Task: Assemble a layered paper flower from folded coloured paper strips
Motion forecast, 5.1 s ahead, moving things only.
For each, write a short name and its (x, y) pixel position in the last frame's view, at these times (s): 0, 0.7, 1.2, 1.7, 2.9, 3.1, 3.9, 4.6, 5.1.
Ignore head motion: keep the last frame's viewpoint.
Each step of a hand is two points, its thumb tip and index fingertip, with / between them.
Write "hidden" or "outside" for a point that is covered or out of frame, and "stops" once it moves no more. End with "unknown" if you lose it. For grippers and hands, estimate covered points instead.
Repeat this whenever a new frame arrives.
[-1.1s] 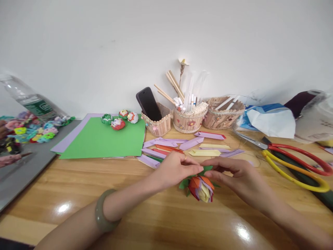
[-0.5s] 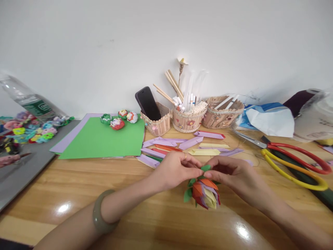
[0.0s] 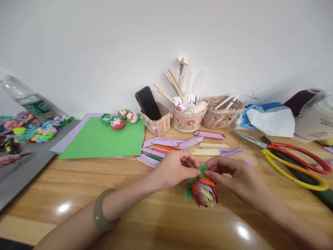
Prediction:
multicoloured paper flower with green leaves: (203, 190) (198, 178) (199, 188) (206, 185) (201, 190) (200, 191) (198, 181) (199, 178) (200, 184)
left hand: (200, 174)/(198, 170) (191, 164)/(188, 161) (202, 169)/(204, 172) (201, 168)/(210, 173) (205, 173)/(199, 172) (202, 175)/(199, 172) (195, 164)/(198, 172) (195, 152)/(198, 155) (201, 171)/(201, 167)
right hand: (202, 170)/(204, 174) (205, 162)/(200, 162) (205, 170)/(197, 167) (208, 168)/(200, 164) (204, 175)/(206, 176) (202, 175)/(204, 177) (208, 170)/(202, 171) (203, 165)/(195, 159) (202, 169)/(202, 165)

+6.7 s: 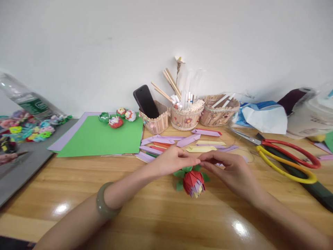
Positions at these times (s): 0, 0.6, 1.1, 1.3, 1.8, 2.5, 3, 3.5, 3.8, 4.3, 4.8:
multicoloured paper flower with green leaves: (193, 181) (199, 184) (197, 185) (198, 186) (191, 182) (196, 181) (194, 180) (194, 169) (193, 174) (186, 167) (189, 168)
left hand: (201, 160)/(199, 166) (199, 161)/(200, 169) (200, 166)/(202, 178) (200, 168)/(204, 176) (198, 167)/(197, 167) (200, 164)/(196, 162) (197, 166)/(194, 163) (201, 160)/(196, 150) (203, 175)/(199, 157) (186, 171)/(188, 151) (190, 168)/(192, 168)
right hand: (199, 162)/(197, 163) (201, 160)/(197, 162) (202, 162)/(200, 165) (201, 162)/(201, 165) (198, 161)/(204, 168) (200, 165)/(205, 167) (198, 165)/(201, 165) (207, 161)/(205, 162) (204, 164)/(201, 166) (212, 159)/(205, 156) (207, 159)/(200, 158)

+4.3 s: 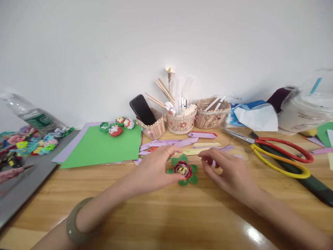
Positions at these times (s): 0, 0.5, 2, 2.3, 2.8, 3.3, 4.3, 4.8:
multicoloured paper flower with green leaves: (182, 170) (186, 171) (187, 167) (174, 176) (173, 186) (169, 189) (170, 177) (175, 188)
left hand: (182, 173)/(184, 154) (186, 170)/(189, 170) (170, 160)/(172, 156) (172, 164)/(177, 165) (173, 170)/(174, 174) (175, 171)/(176, 174) (155, 154)/(178, 165) (172, 200)/(179, 179)
right hand: (206, 161)/(200, 158) (202, 161)/(196, 160) (181, 174)/(180, 162) (169, 184)/(168, 163) (167, 195)/(170, 181) (167, 186)/(167, 185) (182, 164)/(180, 164) (183, 171)/(183, 168)

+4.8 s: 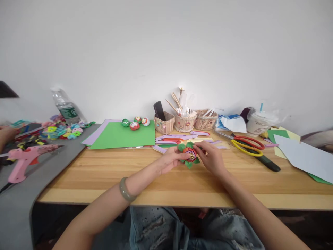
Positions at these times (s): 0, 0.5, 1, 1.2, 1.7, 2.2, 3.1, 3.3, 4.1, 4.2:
multicoloured paper flower with green leaves: (189, 154) (183, 145) (183, 147) (182, 147) (182, 146) (183, 144) (177, 143) (178, 143) stops
left hand: (191, 154)/(191, 150) (190, 152)/(184, 139) (187, 151)/(186, 138) (187, 152)/(186, 138) (184, 146)/(184, 138) (182, 148)/(186, 139) (180, 144)/(178, 138) (180, 144)/(179, 138) (183, 147)/(181, 142) (183, 145)/(181, 142)
right hand: (194, 145)/(192, 146) (192, 150)/(193, 153) (186, 150)/(187, 153) (186, 148)/(185, 151) (187, 149)/(184, 147) (184, 146)/(181, 144) unknown

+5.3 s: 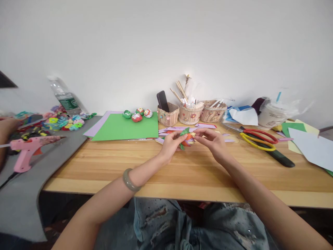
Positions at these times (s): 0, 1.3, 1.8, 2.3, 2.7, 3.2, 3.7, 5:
left hand: (188, 135)/(188, 135) (172, 124)/(189, 135) (185, 132)/(191, 132) (189, 134)/(186, 122) (189, 138)/(188, 124) (191, 141)/(191, 128) (192, 142)/(189, 130) (197, 146)/(190, 129)
right hand: (195, 137)/(193, 134) (193, 142)/(193, 135) (200, 136)/(197, 133) (196, 138)/(193, 139) (195, 138)/(192, 138) (193, 139)/(194, 141) stops

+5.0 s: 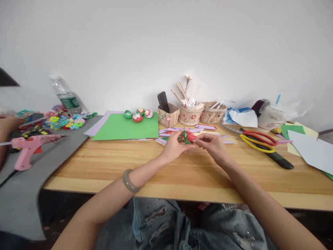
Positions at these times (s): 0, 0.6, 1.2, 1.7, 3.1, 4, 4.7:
left hand: (197, 147)/(190, 129) (198, 149)/(194, 128) (198, 144)/(192, 127) (197, 144)/(190, 126) (197, 144)/(188, 128) (194, 140)/(187, 126) (195, 145)/(191, 127)
right hand: (192, 140)/(194, 142) (196, 137)/(198, 140) (195, 139)/(196, 139) (197, 136)/(198, 144) (194, 138)/(194, 137) (197, 139)/(190, 135) (199, 134)/(197, 140)

